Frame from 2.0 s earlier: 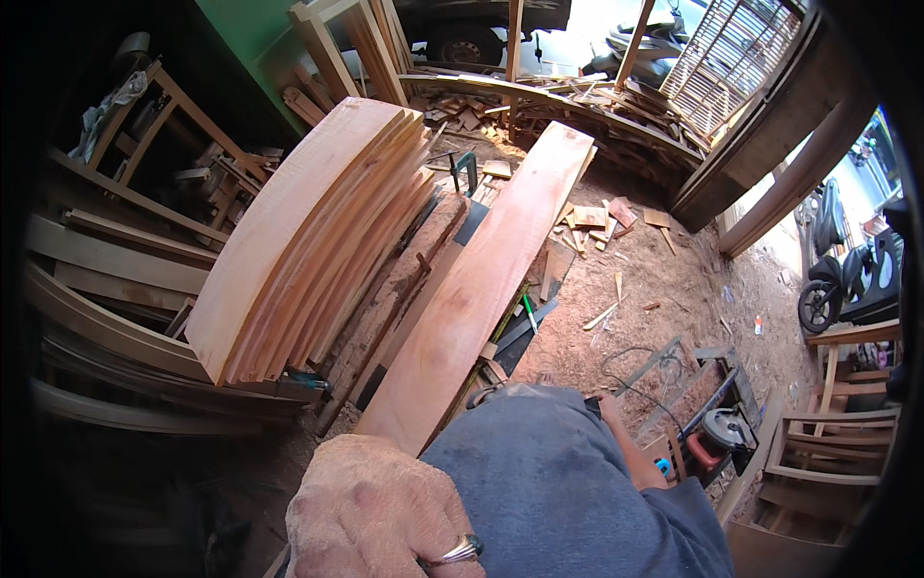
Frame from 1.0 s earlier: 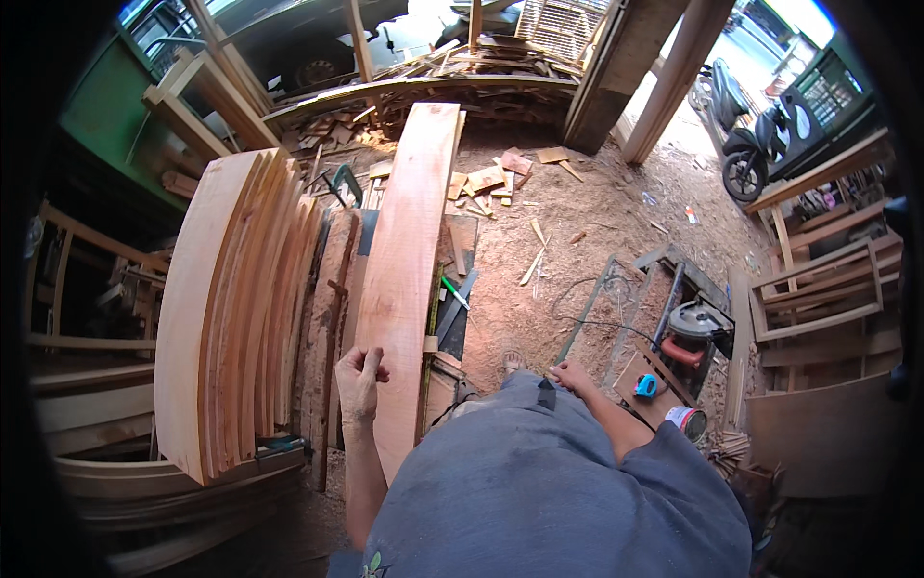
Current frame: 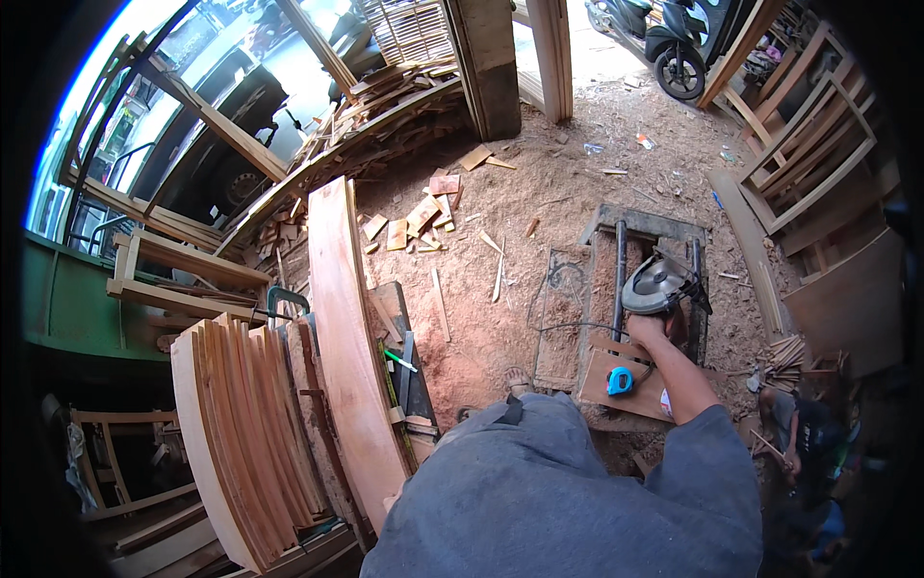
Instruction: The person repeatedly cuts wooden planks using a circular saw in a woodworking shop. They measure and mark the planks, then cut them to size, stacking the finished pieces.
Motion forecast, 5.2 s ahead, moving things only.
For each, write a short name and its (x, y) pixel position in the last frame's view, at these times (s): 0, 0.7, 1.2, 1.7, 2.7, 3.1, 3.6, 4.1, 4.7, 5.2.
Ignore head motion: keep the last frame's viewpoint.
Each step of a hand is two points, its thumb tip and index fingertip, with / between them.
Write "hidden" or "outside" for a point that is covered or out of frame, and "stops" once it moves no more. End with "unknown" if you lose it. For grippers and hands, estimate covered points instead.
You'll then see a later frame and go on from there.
red and grey circular saw: (657, 292) (685, 289) (650, 289) (555, 317) (493, 261) (452, 255) (476, 303) (493, 356) (452, 370) (408, 414)
long pinkish wooden plank: (344, 340) (344, 340) (344, 340) (344, 340) (333, 314) (333, 311) (347, 351) (356, 384) (350, 397) (354, 397)
left hand: (403, 479)/(388, 491) (411, 471)/(398, 485) (420, 476)/(408, 491) (470, 472)/(461, 480) (405, 442)/(401, 467) (407, 441)/(402, 467) (410, 432)/(402, 455) (404, 424)/(397, 444) (417, 494)/(391, 523) (424, 493)/(397, 521)
right hand: (635, 328)/(636, 322) (661, 318)/(661, 304) (650, 289)/(646, 278) (558, 324)/(561, 317) (497, 292)/(508, 281) (465, 291)/(478, 282) (488, 333)/(494, 319) (508, 377)/(512, 360) (474, 386)/(473, 371) (437, 429)/(437, 413)

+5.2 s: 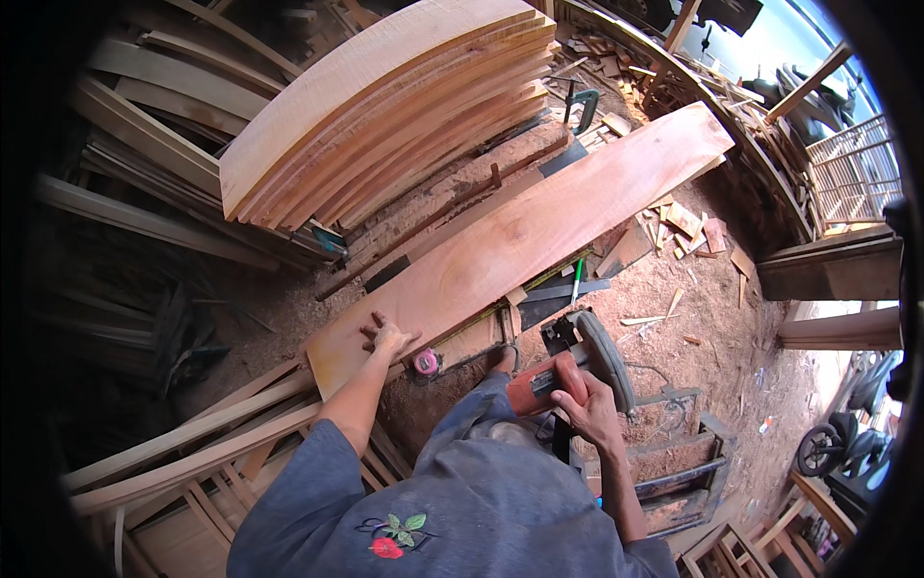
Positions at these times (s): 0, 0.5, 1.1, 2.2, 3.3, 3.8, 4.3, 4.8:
red and grey circular saw: (575, 371) (532, 316) (529, 309) (529, 301) (525, 295) (525, 285) (521, 280) (517, 274)
long pinkish wooden plank: (520, 238) (535, 230) (562, 211) stops
right hand: (554, 394)/(565, 379) (503, 333)/(510, 334) (483, 320)/(499, 328) (483, 315)/(499, 327) (479, 312)/(495, 323) (478, 301)/(495, 314) (474, 294)/(489, 307) (469, 285)/(485, 299)

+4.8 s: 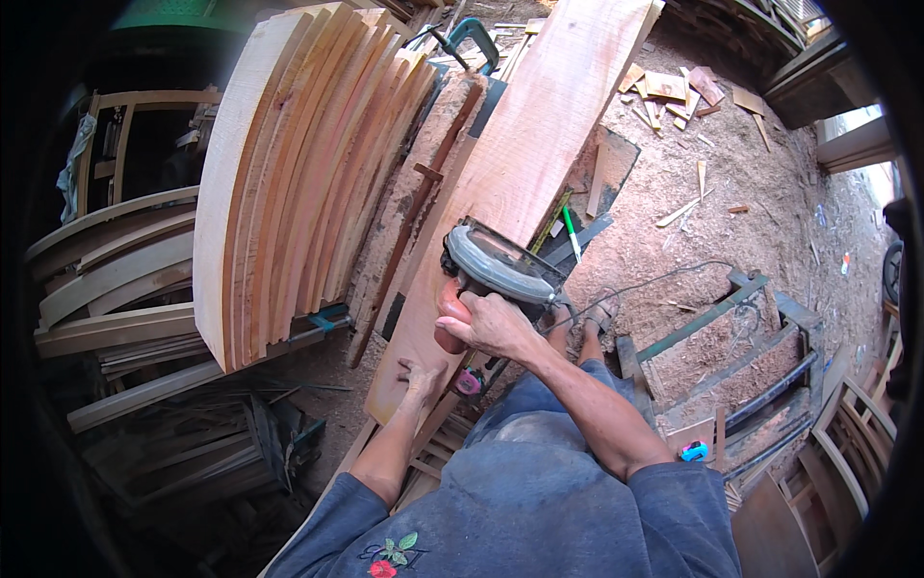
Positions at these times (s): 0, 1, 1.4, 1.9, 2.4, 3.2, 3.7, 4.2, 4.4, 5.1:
red and grey circular saw: (491, 276) (480, 269) (477, 265) (471, 262) (465, 257) (459, 253) (450, 248) (433, 243) (432, 245) (642, 327)
short wooden board with yellowish end: hidden hidden hidden hidden hidden hidden (422, 358) (422, 358) (422, 358) (444, 324)
left hand: (446, 360)/(397, 363) (448, 363)/(398, 364) (447, 364)/(397, 363) (450, 362)/(398, 366) (450, 363)/(400, 366) (452, 363)/(402, 366) (451, 363)/(401, 366) (455, 362)/(405, 365) (455, 360)/(406, 360) (446, 301)/(416, 293)
right hand: (443, 322)/(475, 316) (429, 315)/(463, 311) (425, 313)/(460, 310) (419, 310)/(456, 307) (413, 303)/(447, 300) (409, 299)/(441, 297) (398, 288)/(430, 287) (382, 277)/(414, 274) (383, 276)/(416, 273) (634, 333)/(641, 348)

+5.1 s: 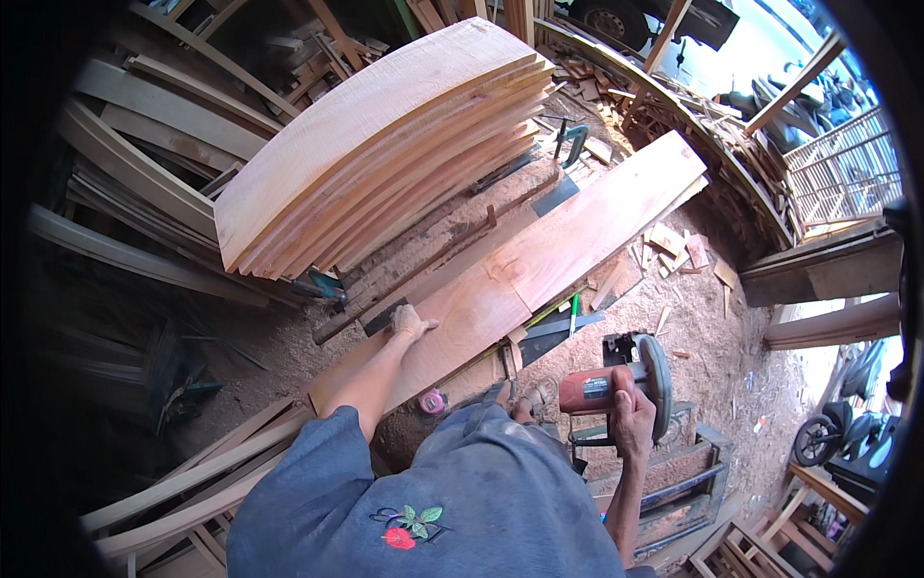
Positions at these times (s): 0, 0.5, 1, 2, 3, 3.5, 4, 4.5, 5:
red and grey circular saw: (624, 387) (645, 409) (628, 394) (614, 403) (533, 345) (541, 349) (540, 347) stops
short wooden board with yellowish end: (426, 344) (422, 342) (264, 326) (423, 352) (423, 336) stops
left hand: (438, 325)/(410, 307) (422, 338)/(403, 326) (233, 366)/(231, 357) (397, 395)/(405, 398) (440, 359)/(393, 321) stops
right hand: (619, 388)/(616, 404) (656, 404)/(645, 392) (633, 390)/(625, 381) (612, 397)/(608, 398) (492, 365)/(506, 370) stops

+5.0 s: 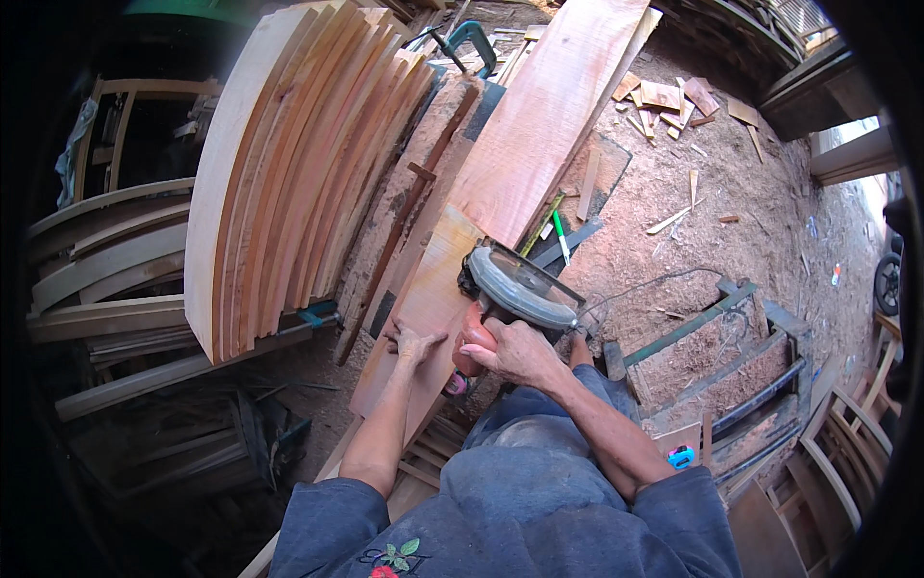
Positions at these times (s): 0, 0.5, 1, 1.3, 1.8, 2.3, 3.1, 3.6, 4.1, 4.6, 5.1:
red and grey circular saw: (511, 296) (509, 294) (499, 288) (496, 288) (481, 280) (476, 273) (465, 263) (456, 257) (446, 252) (437, 250) (419, 242)
short wooden board with yellowish end: (422, 314) (422, 312) (419, 312) (416, 312) (412, 312) (413, 310) (410, 316) (409, 319) (407, 324) stops
left hand: (446, 335)/(389, 318) (446, 334)/(389, 318) (444, 335)/(390, 318) (442, 338)/(389, 317) (442, 338)/(392, 319) (439, 337)/(391, 319) (429, 350)/(396, 318) (431, 339)/(393, 320) (435, 342)/(402, 314) (449, 338)/(402, 313) (450, 339)/(399, 323)
right hand: (466, 349)/(497, 342) (460, 345)/(492, 338) (454, 341)/(484, 333) (457, 344)/(487, 336) (443, 333)/(477, 327) (434, 328)/(467, 322) (423, 318)/(455, 314) (413, 311)/(447, 308) (403, 305)/(437, 302) (396, 300)/(432, 297) (377, 285)/(411, 283)

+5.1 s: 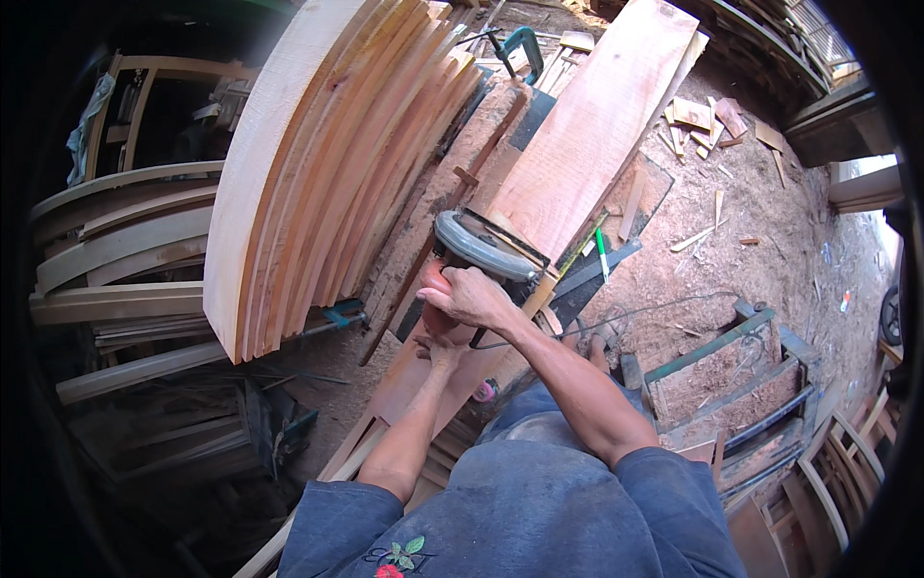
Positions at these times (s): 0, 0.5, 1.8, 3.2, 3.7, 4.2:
red and grey circular saw: (481, 257) (516, 325) (795, 479) (777, 468) stops
short wooden board with yellowish end: (448, 340) (446, 336) (515, 344) stops
left hand: (476, 345)/(424, 325) (479, 338)/(425, 321) (469, 317)/(429, 302) unknown
right hand: (422, 293)/(454, 292) (497, 330)/(512, 314) (747, 450)/(756, 454) (735, 435)/(737, 431) (706, 417)/(712, 414) (595, 275)/(606, 279)

